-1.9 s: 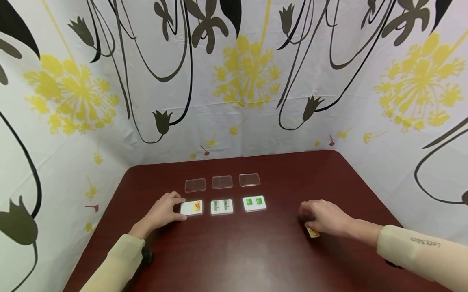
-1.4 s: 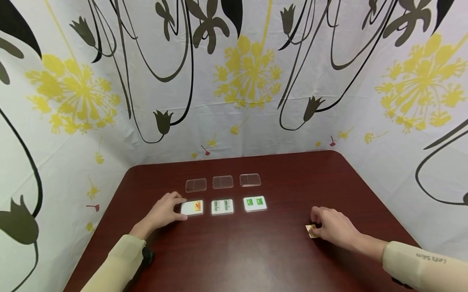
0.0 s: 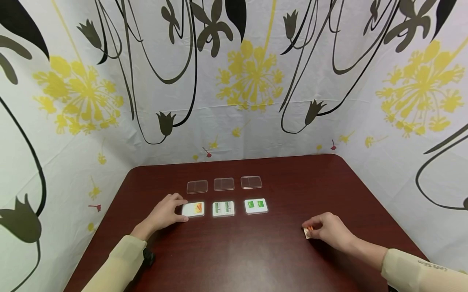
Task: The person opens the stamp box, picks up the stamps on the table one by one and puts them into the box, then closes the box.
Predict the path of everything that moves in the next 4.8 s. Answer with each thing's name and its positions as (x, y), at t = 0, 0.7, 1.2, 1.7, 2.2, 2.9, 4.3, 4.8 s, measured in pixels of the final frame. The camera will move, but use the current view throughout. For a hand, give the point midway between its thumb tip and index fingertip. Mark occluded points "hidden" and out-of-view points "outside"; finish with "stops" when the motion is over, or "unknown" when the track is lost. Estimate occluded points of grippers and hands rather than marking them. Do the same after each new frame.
orange and yellow stamp: (308, 232) (297, 215) (284, 211) (260, 211) (230, 207) (197, 201) (189, 209) (188, 209)
right hand: (309, 231) (299, 216) (286, 211) (262, 208) (232, 203) (201, 195) (191, 201) (192, 201)

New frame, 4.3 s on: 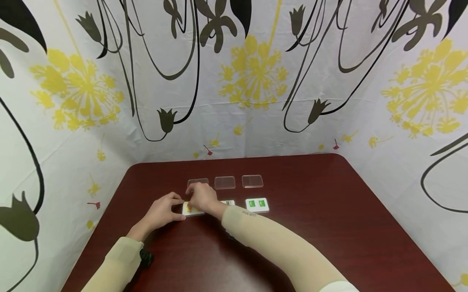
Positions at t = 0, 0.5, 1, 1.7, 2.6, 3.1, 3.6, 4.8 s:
left hand: (190, 209) (189, 210) (190, 210) (189, 210) (190, 188) (193, 182) (194, 185) (191, 187)
right hand: (192, 200) (192, 200) (192, 199) (191, 197) (205, 178) (206, 181) (208, 184) (207, 186)

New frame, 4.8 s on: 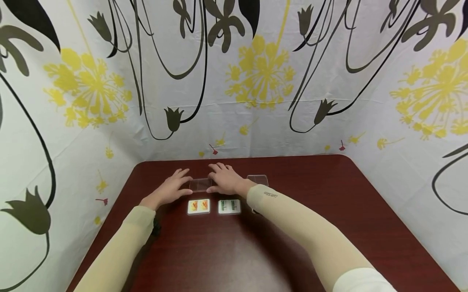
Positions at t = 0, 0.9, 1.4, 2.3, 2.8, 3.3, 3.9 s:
clear plastic lid: (200, 185) (199, 199) (199, 204) stops
left hand: (197, 186) (195, 201) (195, 207) (196, 207) (195, 209) (196, 208) (197, 203)
right hand: (212, 185) (212, 200) (212, 205) (211, 207) (212, 209) (212, 210) (210, 203)

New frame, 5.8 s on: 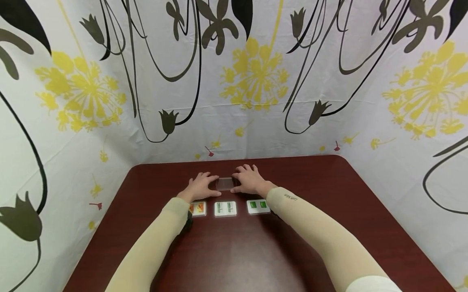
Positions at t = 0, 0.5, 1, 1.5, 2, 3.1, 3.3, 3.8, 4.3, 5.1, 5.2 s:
clear plastic lid: (225, 183) (225, 185) (225, 184) (225, 182) (224, 188) (225, 207) (226, 209) stops
left hand: (224, 184) (224, 186) (224, 185) (224, 184) (222, 189) (223, 209) (223, 211) (223, 212) (223, 212) (234, 190) (236, 187)
right hand: (235, 183) (235, 185) (235, 184) (236, 184) (235, 189) (237, 207) (237, 209) (236, 211) (236, 210) (253, 186) (256, 183)

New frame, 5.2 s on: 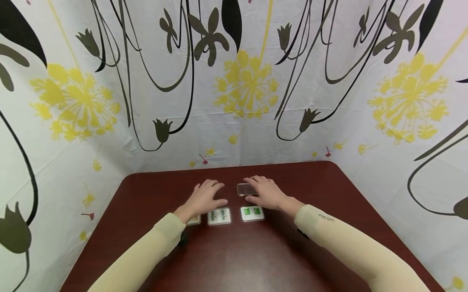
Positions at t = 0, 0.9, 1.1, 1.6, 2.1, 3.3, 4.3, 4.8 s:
clear plastic lid: (245, 190) (245, 190) (247, 189) (246, 189) (246, 190) (250, 192) (250, 207) (252, 212)
left hand: (230, 193) (243, 188) (244, 188) (245, 190) (245, 189) (248, 193) (248, 209) (249, 214)
right hand: (249, 189) (258, 187) (257, 187) (257, 189) (257, 189) (260, 192) (262, 208) (261, 212)

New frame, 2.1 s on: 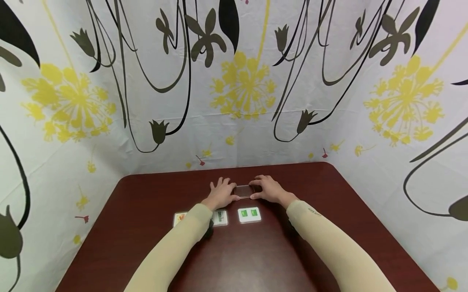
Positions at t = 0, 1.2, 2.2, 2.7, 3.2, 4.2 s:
clear plastic lid: (244, 191) (247, 193) (248, 209) (249, 214) stops
left hand: (242, 191) (245, 194) (245, 211) (246, 216) stops
right hand: (254, 190) (258, 194) (259, 210) (259, 214) (261, 215) (260, 217)

